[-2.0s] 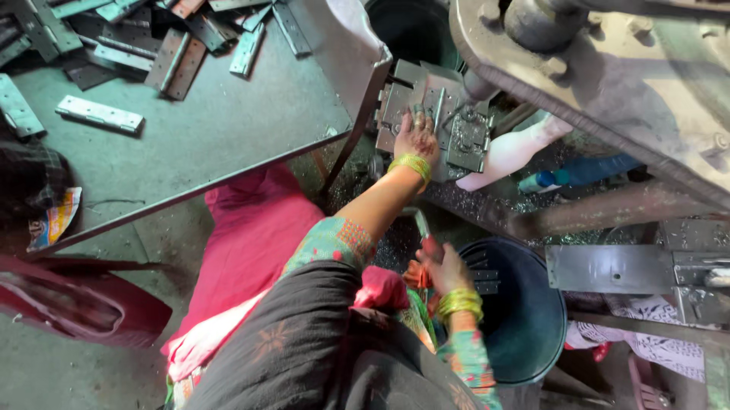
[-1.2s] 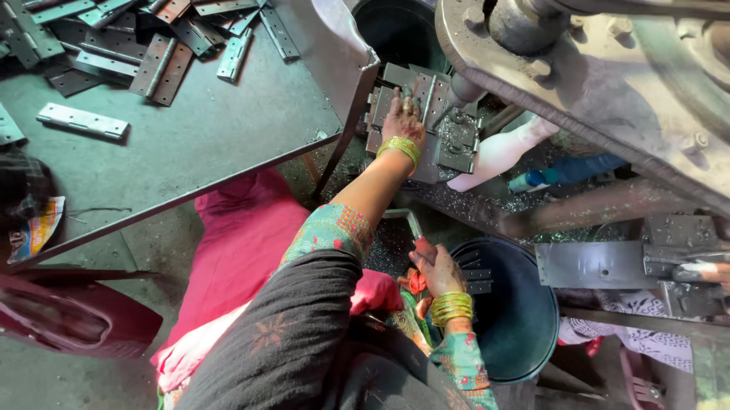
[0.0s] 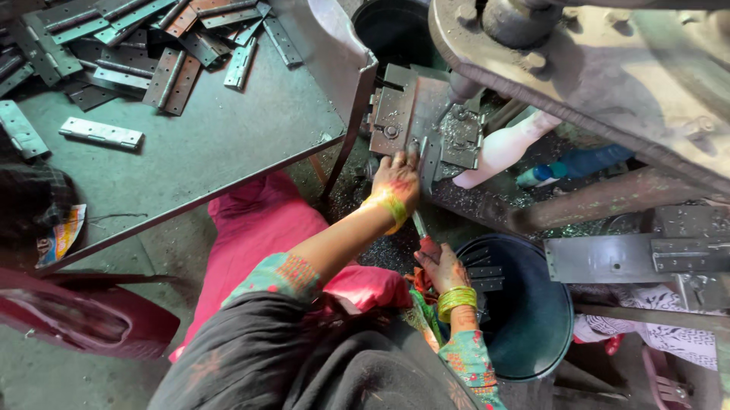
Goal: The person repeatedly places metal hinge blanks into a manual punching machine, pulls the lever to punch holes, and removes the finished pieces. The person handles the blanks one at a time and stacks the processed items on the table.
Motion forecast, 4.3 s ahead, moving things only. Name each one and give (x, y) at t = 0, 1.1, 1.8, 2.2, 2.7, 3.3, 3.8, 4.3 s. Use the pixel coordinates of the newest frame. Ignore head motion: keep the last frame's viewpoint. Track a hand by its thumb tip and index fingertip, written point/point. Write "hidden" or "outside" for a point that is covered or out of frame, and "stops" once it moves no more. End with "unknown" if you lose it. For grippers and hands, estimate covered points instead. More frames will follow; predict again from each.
steel hinge: (421, 162) (428, 122) (427, 127) (426, 123) (430, 112) (426, 95) stops
brownish steel hinge: (172, 80) (172, 80) (172, 80) (172, 80) (172, 80) (172, 80) (191, 85) (301, 146)
left hand: (420, 167)/(424, 139) (419, 155)/(415, 157) (429, 164)/(417, 166) (428, 163)/(417, 164) (425, 141)/(422, 133) (393, 139)/(398, 124) (202, 108)/(187, 89) (289, 151)/(279, 156)
right hand: (416, 251)/(429, 243) (423, 256)/(440, 257) (411, 263)/(428, 256) (411, 258)/(430, 250) (407, 259)/(419, 254) (426, 254)/(431, 252) (439, 260)/(450, 258) (424, 261)/(438, 250)

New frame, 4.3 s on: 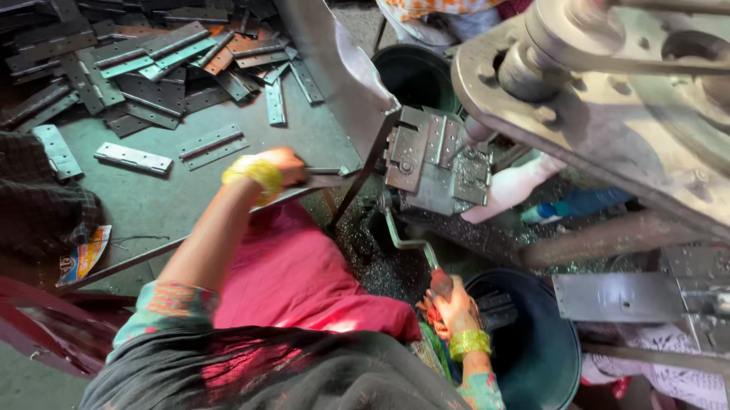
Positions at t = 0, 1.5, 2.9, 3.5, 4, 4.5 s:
bent metal lever with red grip: (429, 253) (424, 261) (427, 256) (421, 262) (417, 265) (427, 259)
brownish steel hinge: (319, 178) (436, 164) (434, 169) (439, 152) (439, 140) (433, 199)
left hand: (306, 182)/(295, 186) (425, 191)/(418, 186) (426, 199)/(417, 196) (430, 178)/(425, 176) (434, 164)/(429, 156) (431, 220)/(438, 199)

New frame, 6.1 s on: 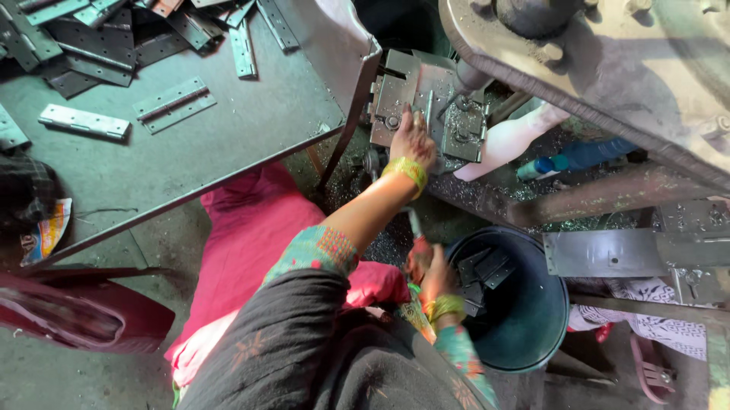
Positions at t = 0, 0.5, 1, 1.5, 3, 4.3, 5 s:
bent metal lever with red grip: (414, 223) (412, 223) (412, 222) (415, 222) (418, 210) (416, 222) (428, 218)
brownish steel hinge: (429, 112) (428, 116) (432, 103) (433, 90) (432, 85) hidden hidden
steel hinge: (175, 106) (175, 106) (175, 106) (175, 106) (271, 126) (430, 114) (436, 94)
left hand: (419, 151)/(412, 138) (425, 150)/(415, 154) (429, 130)/(423, 123) (413, 123)/(410, 118) (285, 127)/(278, 115) (428, 146)/(421, 134) (430, 128)/(429, 113)

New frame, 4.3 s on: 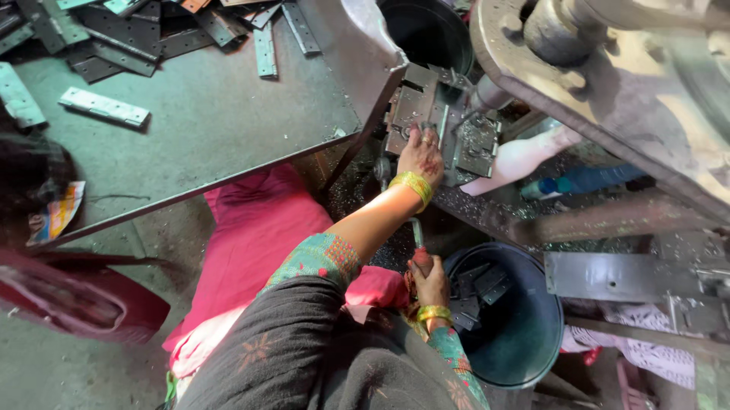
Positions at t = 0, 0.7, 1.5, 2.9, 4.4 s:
bent metal lever with red grip: (417, 232) (426, 225) (420, 228) (423, 234) (414, 198)
steel hinge: (443, 128) (449, 109) (441, 157) (441, 124) (446, 106)
left hand: (436, 158)/(430, 146) (439, 141)/(439, 126) (452, 181)/(467, 171) (433, 159)/(427, 149) (311, 108)/(312, 104)
right hand: (410, 260)/(428, 255) (426, 264)/(442, 265) (429, 259)/(444, 256) (412, 260)/(428, 258) (466, 231)/(480, 228)

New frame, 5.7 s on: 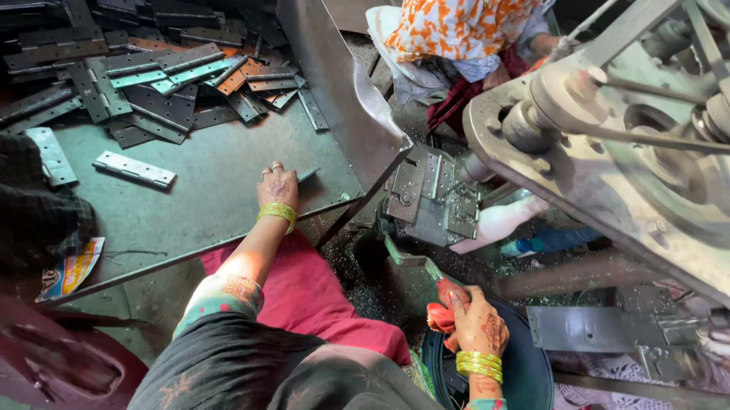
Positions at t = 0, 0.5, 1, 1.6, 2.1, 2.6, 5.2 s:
bent metal lever with red grip: (430, 268) (465, 311) (465, 311) (465, 291) (459, 297) (489, 299) (405, 246)
steel hinge: (301, 178) (421, 228) (433, 271) (421, 229) (431, 228) stops
left hand: (285, 178)/(288, 175) (394, 235)/(397, 220) (417, 262)/(421, 251) (402, 239)/(408, 218) (385, 307)/(394, 276) (371, 326)/(375, 308) (170, 171)/(164, 140)
right hand: (453, 296)/(467, 293) (414, 277)/(434, 253) (435, 293)/(431, 275) (419, 319)/(437, 298) (405, 316)/(425, 305) (445, 263)/(456, 266) unknown

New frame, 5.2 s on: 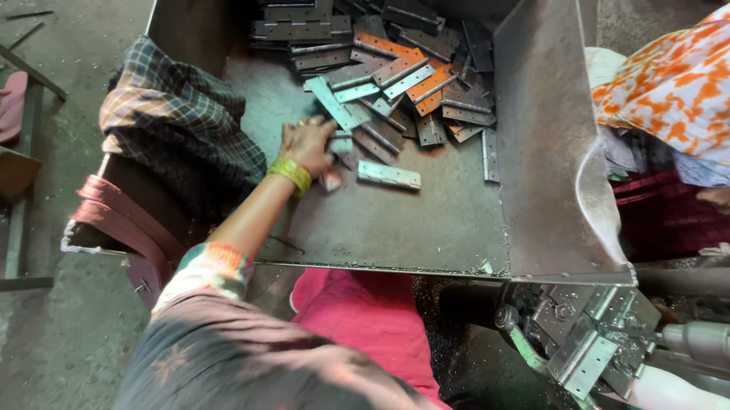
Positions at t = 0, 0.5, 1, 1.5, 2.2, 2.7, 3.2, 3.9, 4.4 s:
bent metal lever with red grip: (536, 359) (536, 359) (551, 383) (560, 402) (497, 383) (496, 382) (500, 386) (495, 382) (509, 373)
steel hinge: (583, 360) (583, 360) (583, 360) (583, 360) (599, 348) (612, 327) (616, 316) (612, 301) (611, 357)
bunch of steel hinges: (371, 85) (391, 80) (400, 144) (398, 181) stops
left hand: (326, 154)/(333, 122) (420, 93)/(407, 48) (422, 169)/(414, 145) (447, 243)/(446, 244) (542, 324)/(546, 310) (547, 316)/(545, 297) (553, 306)/(557, 294) (561, 285)/(564, 267) (523, 326)/(547, 302)

